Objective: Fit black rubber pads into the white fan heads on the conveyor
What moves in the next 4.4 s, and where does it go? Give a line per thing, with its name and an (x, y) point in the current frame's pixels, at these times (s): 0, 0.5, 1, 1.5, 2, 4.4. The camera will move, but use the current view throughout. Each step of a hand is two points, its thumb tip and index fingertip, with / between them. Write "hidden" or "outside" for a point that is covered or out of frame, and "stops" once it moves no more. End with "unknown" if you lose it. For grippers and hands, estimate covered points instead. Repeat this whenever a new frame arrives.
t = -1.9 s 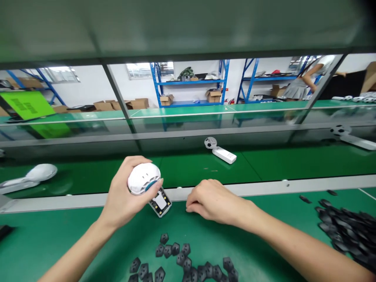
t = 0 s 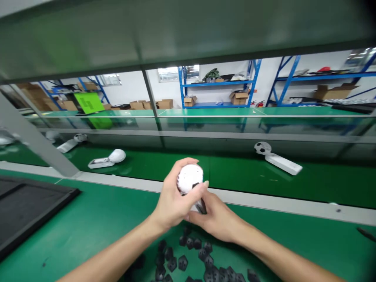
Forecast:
white handheld fan: (193, 186) (337, 163) outside outside hidden hidden
white handheld fan: (109, 159) (137, 152) (156, 148) (181, 182) (176, 184) hidden
black pentagonal rubber pad: (196, 186) (307, 152) hidden hidden hidden hidden
black pentagonal rubber pad: hidden hidden hidden (208, 245) (193, 205) hidden
right hand: (183, 221)/(182, 191) (320, 180)/(325, 173) (290, 186)/(282, 183) (213, 247)/(210, 246) (193, 206)/(193, 211) unknown

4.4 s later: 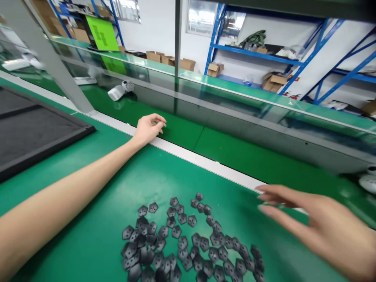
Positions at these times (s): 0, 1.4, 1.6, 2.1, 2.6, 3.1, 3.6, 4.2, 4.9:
black pentagonal rubber pad: hidden (168, 265) (174, 259) (237, 187) (227, 194) stops

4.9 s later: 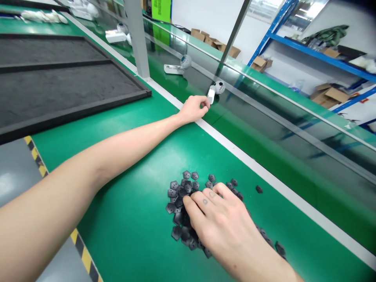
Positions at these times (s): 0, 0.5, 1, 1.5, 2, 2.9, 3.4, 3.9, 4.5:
white handheld fan: (177, 67) (177, 67) (177, 67) (177, 67) (177, 67) (177, 67) (177, 67) (177, 67) (257, 95)
black pentagonal rubber pad: (259, 189) (259, 189) (259, 189) (259, 189) (259, 189) (259, 189) hidden hidden (250, 188)
black pentagonal rubber pad: hidden (221, 193) (285, 210) stops
left hand: (204, 110)/(209, 110) (203, 109)/(209, 109) (217, 215)/(247, 180) (231, 206)/(237, 173) (230, 186)/(230, 157) (222, 190)/(233, 165) (247, 111)/(240, 109) (264, 96)/(260, 87) (258, 97)/(245, 85)
right hand: (201, 204)/(192, 213) (232, 195)/(219, 197) (297, 200)/(287, 195) (301, 198)/(296, 192) (318, 192)/(300, 192) (271, 175)/(263, 174) (258, 187)/(254, 186) (252, 182)/(249, 183) (248, 190)/(249, 192)

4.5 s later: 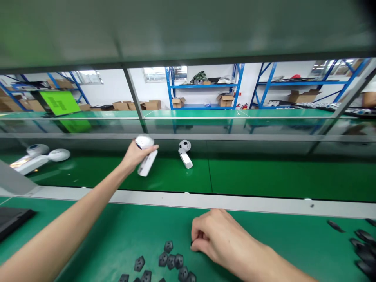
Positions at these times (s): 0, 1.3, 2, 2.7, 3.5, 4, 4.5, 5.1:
white handheld fan: (146, 154) (195, 209) (187, 202) (182, 225) (197, 194) (236, 173) stops
white handheld fan: (42, 161) (42, 161) (42, 161) (42, 161) (42, 161) (89, 156) (134, 151) (188, 208)
black pentagonal rubber pad: (193, 244) (194, 200) (196, 200) (193, 192) (191, 186) hidden hidden hidden
black pentagonal rubber pad: (229, 237) (229, 237) (229, 237) (229, 237) (229, 237) (229, 237) (221, 220) (208, 194)
left hand: (160, 147)/(149, 142) (193, 204)/(189, 180) (204, 212)/(188, 183) (186, 207)/(192, 207) (171, 152)/(173, 152) unknown
right hand: (195, 244)/(194, 250) (191, 199)/(200, 200) (187, 208)/(198, 208) (178, 247)/(205, 213) (204, 214)/(199, 193) (232, 219)/(230, 223) (247, 235)/(243, 257) (208, 190)/(213, 193)

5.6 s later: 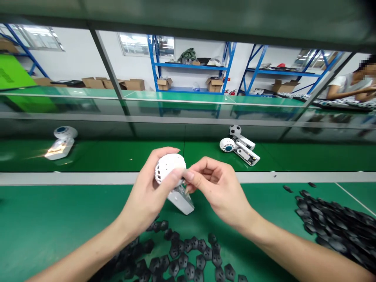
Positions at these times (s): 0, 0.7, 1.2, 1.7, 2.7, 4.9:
white handheld fan: (175, 182) (172, 177) (240, 151) stops
white handheld fan with lit LED: (62, 143) (62, 143) (62, 143) (92, 143) (193, 168) (261, 156)
white handheld fan: hidden hidden outside outside outside (71, 129)
black pentagonal rubber pad: (213, 203) (213, 201) (209, 198) (205, 194) (193, 163) hidden
left hand: (181, 166)/(177, 155) (181, 157)/(170, 145) (167, 134)/(160, 132) (107, 124)/(107, 129) (189, 156)/(182, 147) (76, 121)/(78, 130)
right hand: (176, 175)/(188, 180) (224, 202)/(224, 203) (221, 199)/(219, 204) (209, 199)/(204, 205) (186, 169)/(197, 170) unknown

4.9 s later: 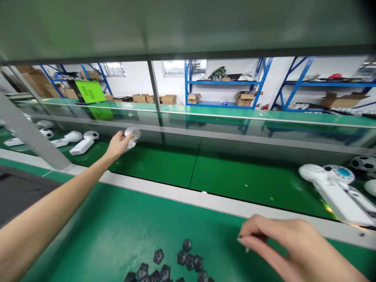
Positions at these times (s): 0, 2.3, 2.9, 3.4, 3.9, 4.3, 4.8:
white handheld fan: (132, 137) (234, 186) (299, 189) outside stops
white handheld fan: (66, 139) (66, 139) (95, 144) (103, 131) (140, 187) hidden hidden
black pentagonal rubber pad: hidden hidden hidden (190, 247) (198, 222) (208, 190) (202, 200)
left hand: (131, 129)/(131, 136) (195, 146)/(211, 158) (109, 147)/(97, 140) (92, 117)/(101, 120) (156, 138)/(169, 150) (189, 160)/(197, 168) (190, 166)/(202, 178)

